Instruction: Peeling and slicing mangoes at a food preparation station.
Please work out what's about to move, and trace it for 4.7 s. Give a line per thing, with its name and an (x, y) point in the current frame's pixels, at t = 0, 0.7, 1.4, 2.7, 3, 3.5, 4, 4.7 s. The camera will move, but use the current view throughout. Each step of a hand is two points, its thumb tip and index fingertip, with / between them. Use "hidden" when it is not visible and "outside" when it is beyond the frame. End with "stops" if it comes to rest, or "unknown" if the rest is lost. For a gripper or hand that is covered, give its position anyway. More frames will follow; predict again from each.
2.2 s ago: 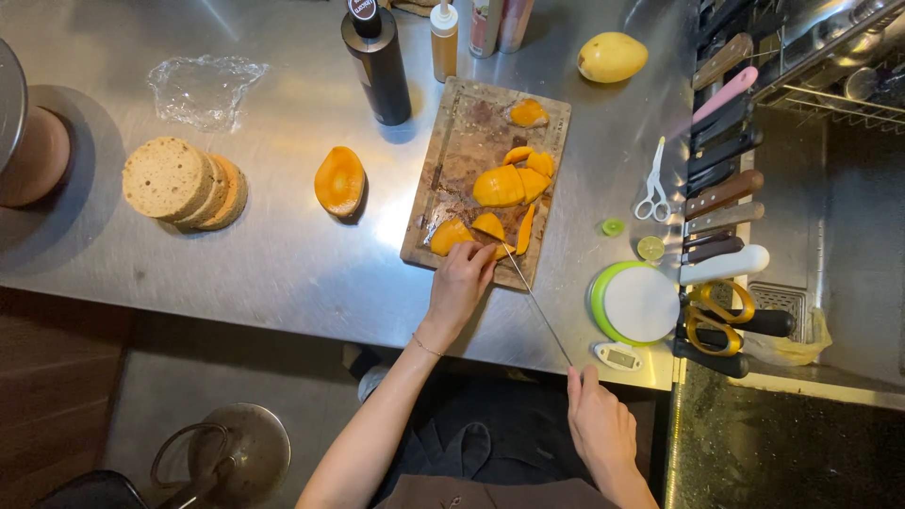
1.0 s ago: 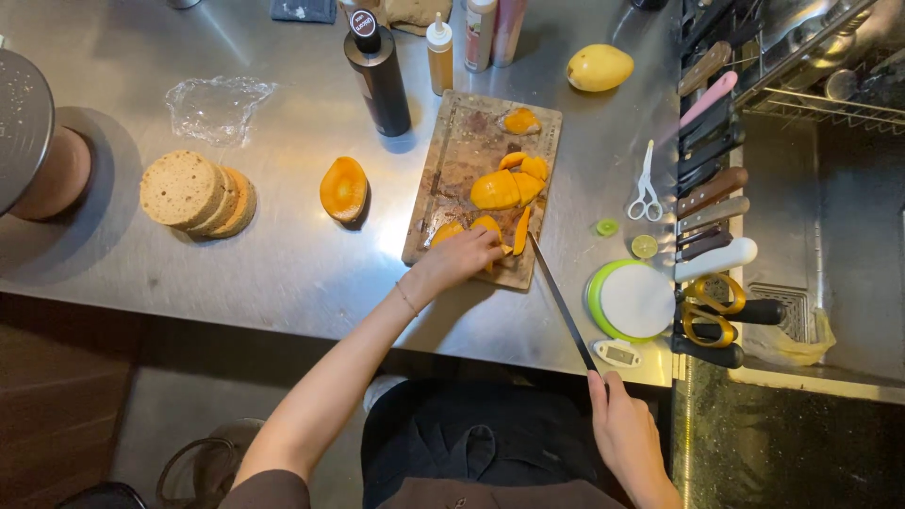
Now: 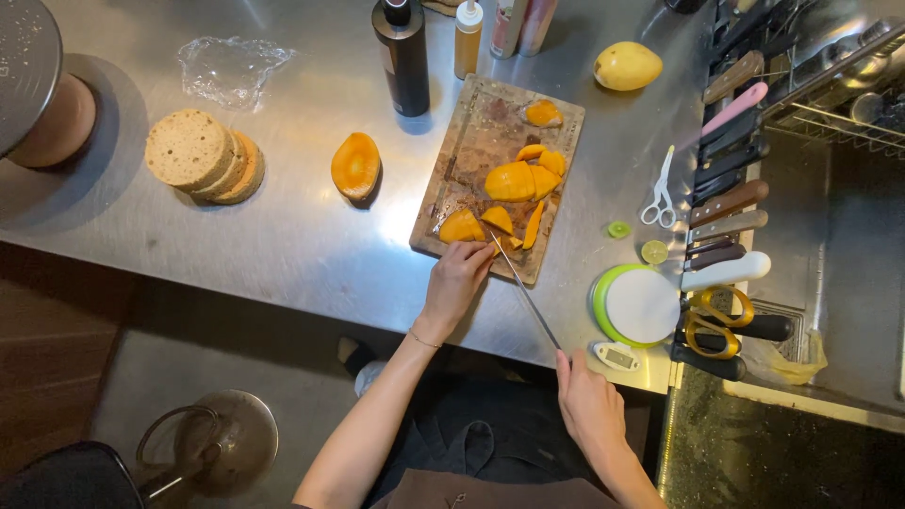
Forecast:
long serrated knife: (533, 307) (531, 317) outside (599, 240) (596, 242) (612, 247) (616, 251) (616, 256)
small mango scrap: (488, 253) (485, 254) outside hidden hidden hidden hidden hidden
mango wedge: (498, 218) (498, 218) (498, 218) (523, 242) (517, 241) (539, 228) (558, 200) (556, 208)
left hand: (492, 263)/(493, 246) (493, 261)/(487, 245) outside (517, 250)/(530, 234) (509, 239)/(518, 231) (541, 244)/(532, 221) (551, 222)/(551, 208) (542, 227)/(542, 221)
right hand: (558, 357)/(572, 369) (551, 363)/(566, 378) outside (595, 293)/(586, 299) (594, 294)/(586, 301) (607, 298)/(596, 305) (608, 303)/(597, 307) (610, 310)/(599, 317)

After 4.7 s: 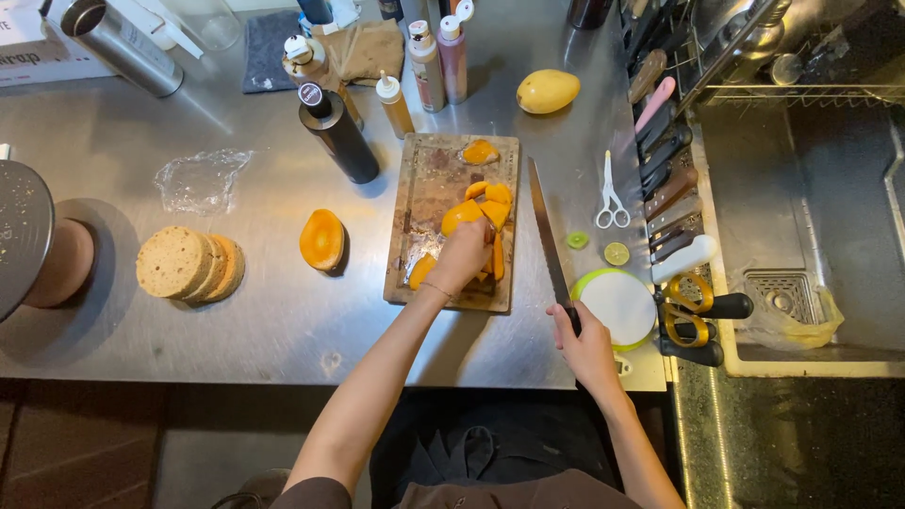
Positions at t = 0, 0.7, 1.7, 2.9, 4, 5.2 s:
long serrated knife: (550, 254) (452, 330) (464, 293) (472, 276) outside (321, 293)
mango half: (322, 239) (322, 239) (322, 239) (322, 239) (322, 239) (366, 254)
small mango trimming: hidden hidden (420, 260) (397, 249) hidden hidden
left hand: (486, 241)/(484, 236) (311, 245)/(317, 232) (422, 268)/(414, 253) (387, 249)/(401, 226) (504, 435)/(510, 408) (338, 220)/(380, 216)
right hand: (556, 307)/(550, 316) (488, 362)/(499, 368) (490, 334)/(506, 345) (492, 332)/(492, 355) outside (371, 350)/(393, 300)

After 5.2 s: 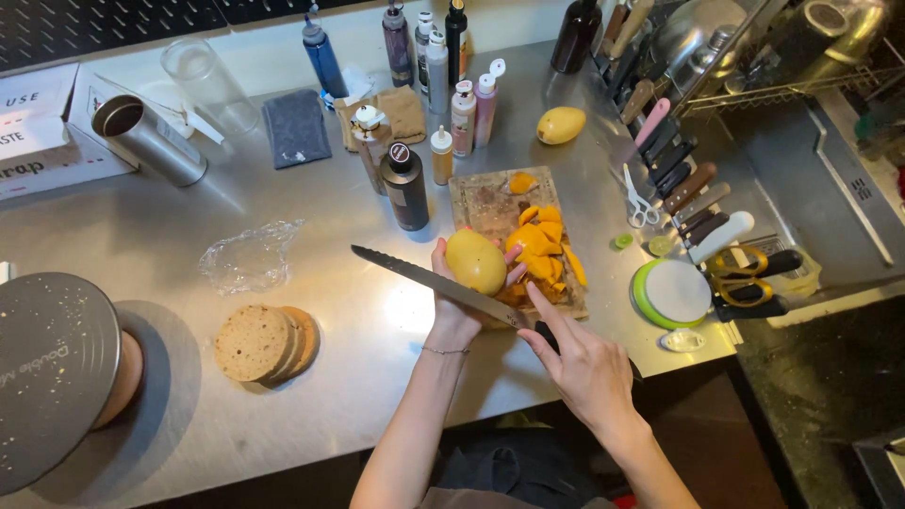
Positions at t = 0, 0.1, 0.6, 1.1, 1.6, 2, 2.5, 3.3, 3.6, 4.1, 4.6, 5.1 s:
long serrated knife: (464, 296) (469, 290) (487, 278) (461, 269) (468, 268) (525, 283) (532, 282) (440, 245) (422, 233) (657, 295) outside outside
mango half: (475, 262) (476, 257) (483, 251) (486, 254) (502, 261) (479, 260) (483, 274) (472, 281) (456, 277) (505, 317) outside outside
left hand: (439, 239)/(472, 229) (439, 239)/(473, 226) (443, 237)/(471, 217) (444, 237)/(474, 216) (465, 242)/(489, 225) (440, 236)/(478, 218) (446, 239)/(492, 222) (414, 273)/(500, 260) (432, 271)/(493, 281) (488, 288)/(533, 322) outside outside
right hand: (522, 335)/(533, 286) (529, 327)/(538, 277) (553, 301)/(560, 248) (544, 296)/(550, 239) (538, 297)/(548, 240) (572, 312)/(579, 253) (574, 311)/(580, 251) (547, 293)/(561, 232) (522, 289)/(542, 230) (673, 362)/(724, 345) outside outside

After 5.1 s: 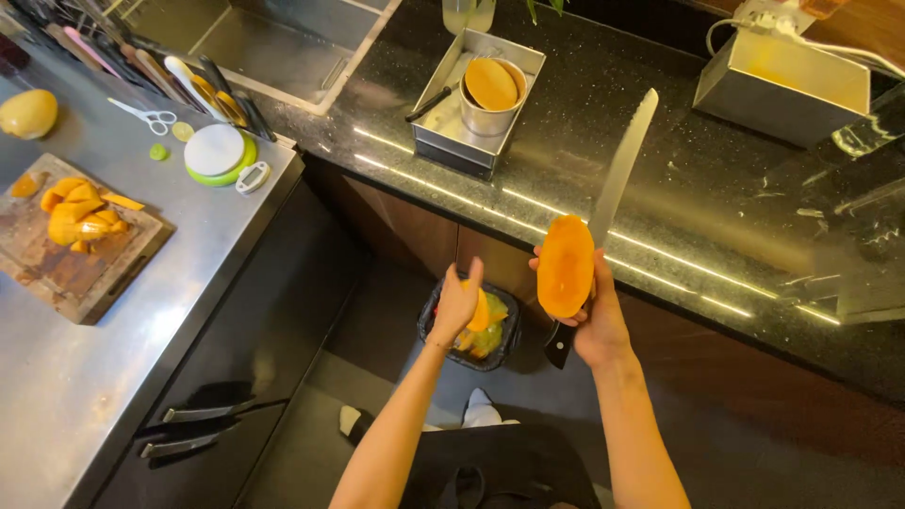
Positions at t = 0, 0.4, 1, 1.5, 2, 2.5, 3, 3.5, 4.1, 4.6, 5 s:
long serrated knife: (612, 198) (525, 243) (430, 277) (480, 226) (517, 240) (421, 302) (419, 292) (418, 281) (418, 261) (433, 245) (442, 232)
mango half: (564, 266) (493, 263) (478, 253) (493, 265) (473, 263) (471, 264) (470, 261) (467, 268) (490, 281) (502, 291) (506, 299)
left hand: (477, 269)/(454, 268) (485, 224)/(494, 232) (458, 219)/(469, 234) (458, 228)/(478, 216) (441, 239)/(460, 228) (439, 238)/(459, 241) (437, 234)/(460, 233) (433, 235)/(457, 230) (461, 243)/(488, 226) (482, 249)/(512, 232) (494, 262)/(513, 250)
right hand: (601, 251)/(549, 249) (531, 250)/(527, 246) (506, 315)/(497, 279) (553, 285)/(546, 246) (543, 262)/(533, 245) (499, 327)/(489, 287) (500, 320)/(488, 283) (497, 309)/(485, 269) (511, 296)/(500, 254) (524, 284)/(512, 239) (525, 277)/(518, 245)

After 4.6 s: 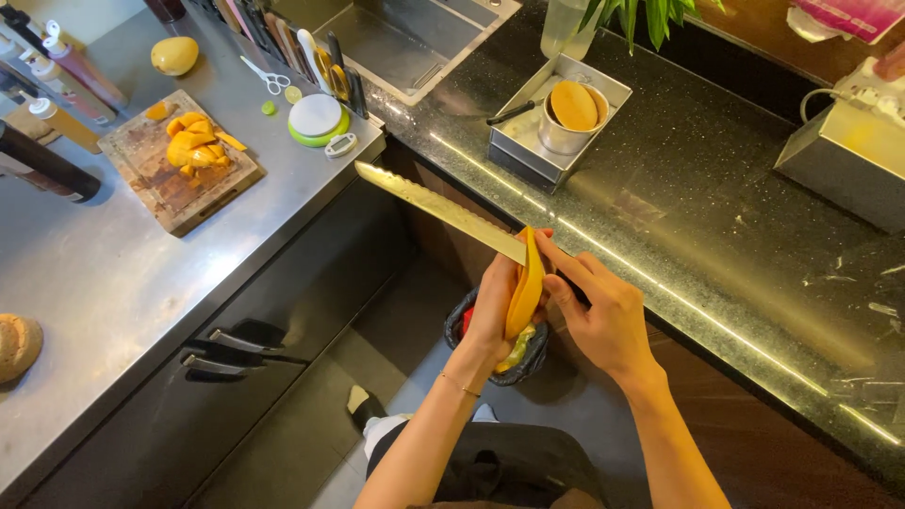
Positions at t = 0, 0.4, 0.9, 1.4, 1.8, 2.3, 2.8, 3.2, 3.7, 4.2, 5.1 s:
long serrated knife: (471, 225) (481, 214) (520, 249) (428, 286) (428, 280) (424, 273) (429, 265) (434, 254) (439, 240) (452, 227) (470, 236)
mango half: (525, 286) (527, 296) (443, 290) (467, 281) (469, 275) (470, 270) (478, 283) (484, 287) (488, 289) (496, 290) (490, 300)
left hand: (514, 242)/(546, 235) (523, 258)/(543, 252) (427, 257)/(444, 263) (442, 252)/(458, 259) (439, 250)/(445, 242) (450, 241)/(463, 224) (456, 247)/(488, 234) (464, 252)/(495, 235) (469, 254)/(504, 235) (482, 252)/(515, 233) (495, 277)/(519, 272)
right hand: (545, 278)/(543, 234) (547, 271)/(547, 239) (556, 297)/(548, 280) (490, 330)/(487, 293) (492, 327)/(485, 293) (499, 321)/(491, 279) (505, 311)/(495, 268) (510, 300)/(502, 255) (512, 289)/(505, 246) (519, 277)/(514, 241) (529, 286)/(533, 259)

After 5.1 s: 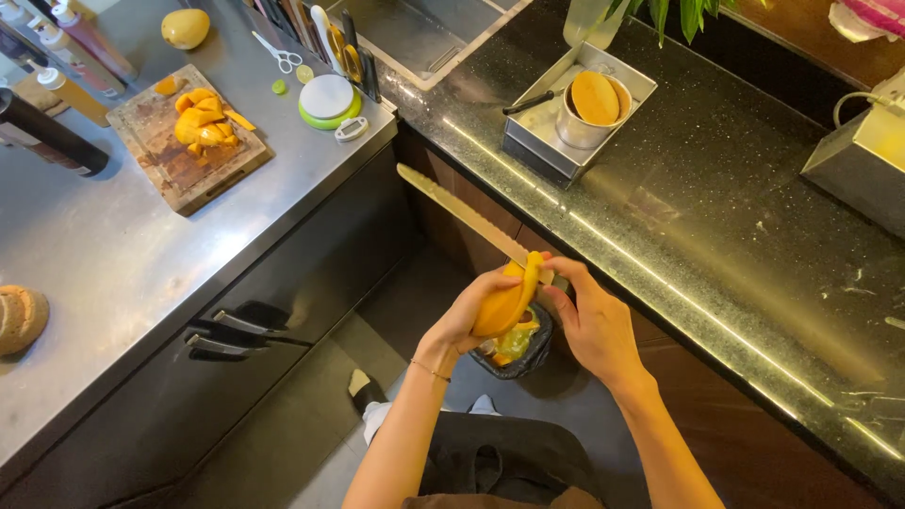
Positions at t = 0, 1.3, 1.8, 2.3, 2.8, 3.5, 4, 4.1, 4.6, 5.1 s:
long serrated knife: (489, 233) (446, 271) (453, 258) (450, 259) (453, 256) (463, 244) (476, 233) (479, 230) (487, 228) (487, 236)
mango half: (505, 300) (484, 266) (488, 260) (492, 257) (496, 262) (505, 279) (514, 287) (516, 288) (519, 299) (510, 300)
left hand: (511, 276)/(537, 272) (456, 250)/(484, 250) (464, 241)/(479, 238) (472, 229)/(496, 222) (476, 229)/(508, 221) (486, 238)/(525, 233) (500, 245)/(536, 237) (503, 245)/(537, 236) (511, 256)/(543, 241) (503, 260)/(534, 262)
right hand: (547, 289)/(552, 261) (508, 318)/(506, 278) (512, 307)/(506, 272) (516, 306)/(509, 265) (522, 304)/(516, 262) (533, 294)/(527, 252) (540, 287)/(537, 245) (540, 287)/(538, 245) (553, 281)/(556, 257) (551, 290)/(552, 271)

